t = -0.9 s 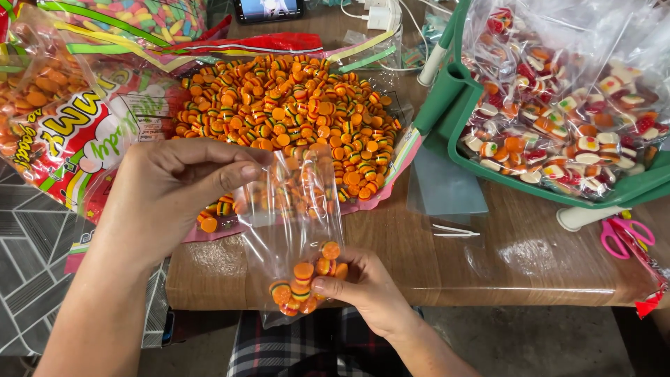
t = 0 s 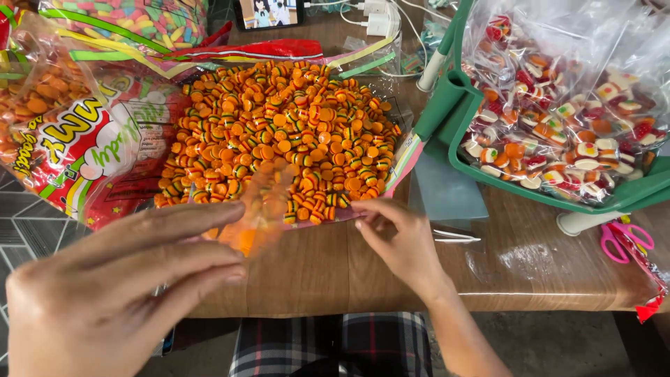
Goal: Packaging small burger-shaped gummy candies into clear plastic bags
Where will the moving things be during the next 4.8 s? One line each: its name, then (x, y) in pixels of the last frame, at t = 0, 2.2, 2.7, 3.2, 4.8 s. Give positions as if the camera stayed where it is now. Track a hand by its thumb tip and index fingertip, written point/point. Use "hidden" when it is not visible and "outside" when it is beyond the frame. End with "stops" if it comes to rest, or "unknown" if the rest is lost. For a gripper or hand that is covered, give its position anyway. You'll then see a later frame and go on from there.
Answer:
clear bag of burger gummies: (256, 215) (654, 47) (642, 51) (649, 52) (649, 52)
left hand: (238, 268)/(238, 253) (291, 247)/(292, 226) (302, 239)/(300, 210) (311, 228)/(313, 212) (432, 231)/(426, 201)
right hand: (354, 227)/(347, 212) outside (663, 65)/(641, 38) (575, 160)/(566, 151) (473, 242)/(477, 210)

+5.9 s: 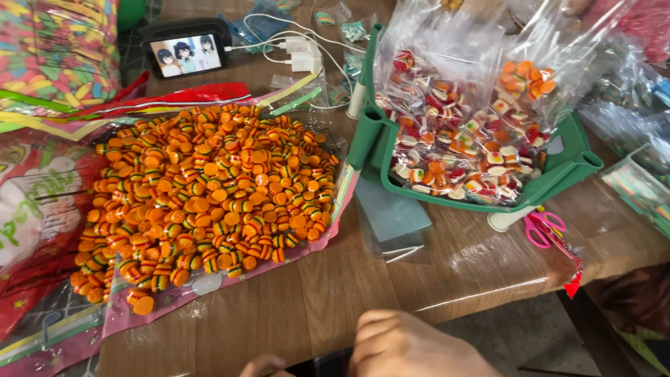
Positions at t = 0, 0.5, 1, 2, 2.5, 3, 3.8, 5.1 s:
clear bag of burger gummies: (319, 367) (282, 363) (96, 367) (249, 220) (185, 228) (147, 242) (161, 244) (160, 240)
left hand: (277, 367)/outside outside/(232, 372) outside (259, 242)/(257, 239) (185, 235)/(182, 225) (153, 254)/(147, 247) (172, 254)/(171, 243) (157, 241)/(154, 231)
right hand: outside (328, 366)/(326, 357) (294, 256)/(274, 243) (260, 192)/(237, 186) (271, 191)/(255, 179) (268, 266)/(239, 241) (258, 261)/(242, 253) (243, 241)/(223, 233)

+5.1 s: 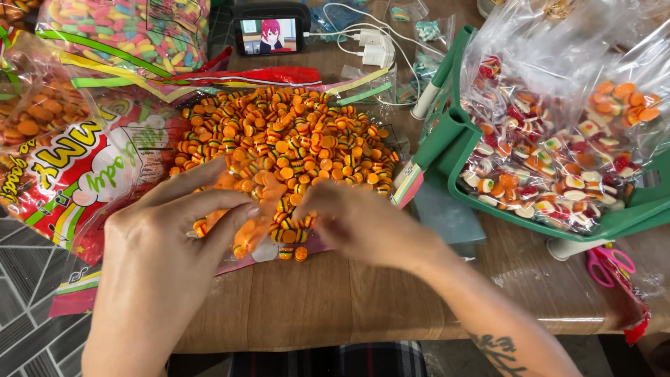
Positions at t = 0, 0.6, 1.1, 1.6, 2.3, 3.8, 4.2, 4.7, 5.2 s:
clear bag of burger gummies: (251, 209) (251, 213) (287, 202) (321, 226) (635, 110) (631, 91) (630, 99) stops
clear bag of burger gummies: hidden hidden hidden hidden hidden hidden hidden (450, 261) (455, 242)
packet of two white sticks: (455, 263) (455, 263) (455, 263) (455, 263) (455, 263) (455, 263) (455, 263) (455, 263) (474, 268)
left hand: (249, 210)/(247, 200) (246, 219)/(249, 208) (297, 212)/(293, 211) (333, 187)/(339, 184) (285, 248)/(272, 220) (283, 254)/(283, 231) (398, 289)/(417, 274) (432, 261)/(440, 252) (434, 239)/(435, 230)
right hand: (313, 224)/(295, 213) (314, 247)/(291, 240) (322, 148)/(324, 117) (348, 257)/(318, 195) (606, 125)/(622, 95) (617, 123)/(603, 118) (634, 131)/(626, 117) (471, 278)/(476, 258) (485, 282)/(487, 272)

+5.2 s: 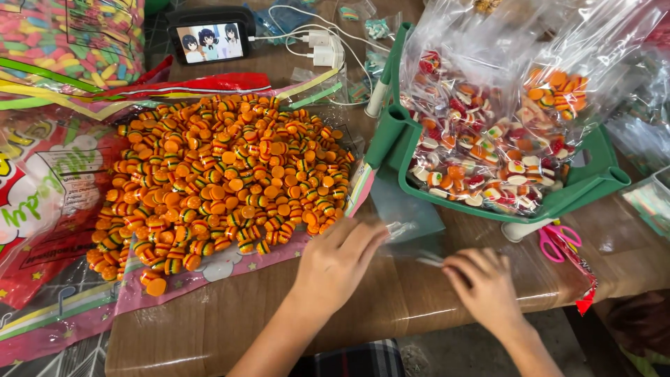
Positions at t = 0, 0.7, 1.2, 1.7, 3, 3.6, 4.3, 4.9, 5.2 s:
clear bag of burger gummies: (403, 239) (326, 335) (113, 248) (175, 237) (175, 202) (195, 209) (223, 203) (182, 205) (195, 204)
left hand: (384, 238)/(383, 229) outside/(298, 375) (45, 304)/(50, 278) (141, 271)/(150, 258) (181, 200)/(183, 185) (198, 216)/(203, 205) (223, 210)/(225, 202) (176, 211)/(182, 196) (200, 204)/(198, 196)
right hand: (446, 272)/(446, 262) (345, 370)/(352, 324) (299, 237)/(266, 235) (288, 246)/(267, 239) (270, 254)/(246, 232) (266, 262)/(266, 249) (251, 153)/(248, 145) (247, 244)/(245, 226) (255, 242)/(246, 237)

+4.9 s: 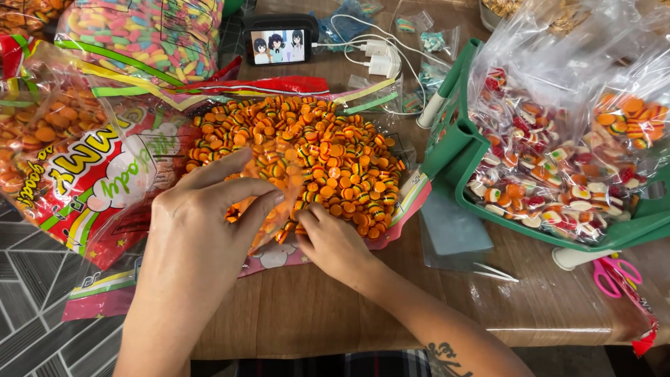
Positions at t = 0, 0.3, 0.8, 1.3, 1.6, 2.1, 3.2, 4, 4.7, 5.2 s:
clear bag of burger gummies: (272, 194) (281, 194) (283, 195) (314, 188) (331, 201) (377, 252) (601, 82) (586, 87) stops
left hand: (267, 199)/(273, 185) (285, 194)/(284, 187) (287, 197)/(288, 190) (323, 208)/(325, 204) (324, 210)/(327, 202) (339, 226)/(339, 183) (311, 273)/(317, 254) (315, 273)/(325, 258) (434, 267)/(435, 265) (442, 245)/(445, 242)
right hand: (300, 238)/(300, 220) (309, 236)/(301, 231) (296, 245)/(296, 237) (329, 171)/(318, 151) (379, 215)/(361, 152) (382, 293)/(369, 254) (619, 73)/outside (603, 109)/(585, 95) (493, 282)/(487, 265) (456, 296)/(454, 278)

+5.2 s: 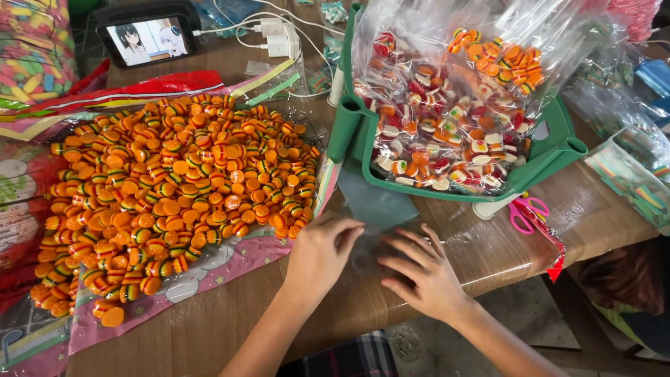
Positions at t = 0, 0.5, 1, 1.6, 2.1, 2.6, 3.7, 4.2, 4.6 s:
clear plastic bag: (372, 249) (321, 254) (285, 360) (176, 334) (102, 291) (149, 260) (214, 211) (152, 211) (170, 215)
left hand: (359, 230)/(361, 227) (325, 226)/(289, 242) outside/(266, 376) outside (53, 351)/(59, 336) (131, 287)/(137, 274) (223, 233)/(226, 223) (155, 238)/(158, 223) (166, 242)/(170, 231)
right hand: (382, 277)/(379, 259) (387, 273)/(384, 245) (322, 347)/(324, 333) (301, 323)/(287, 307) (282, 233)/(259, 220) (279, 219)/(271, 217) (208, 195)/(191, 167) (251, 257)/(248, 218) (252, 248)/(240, 225)

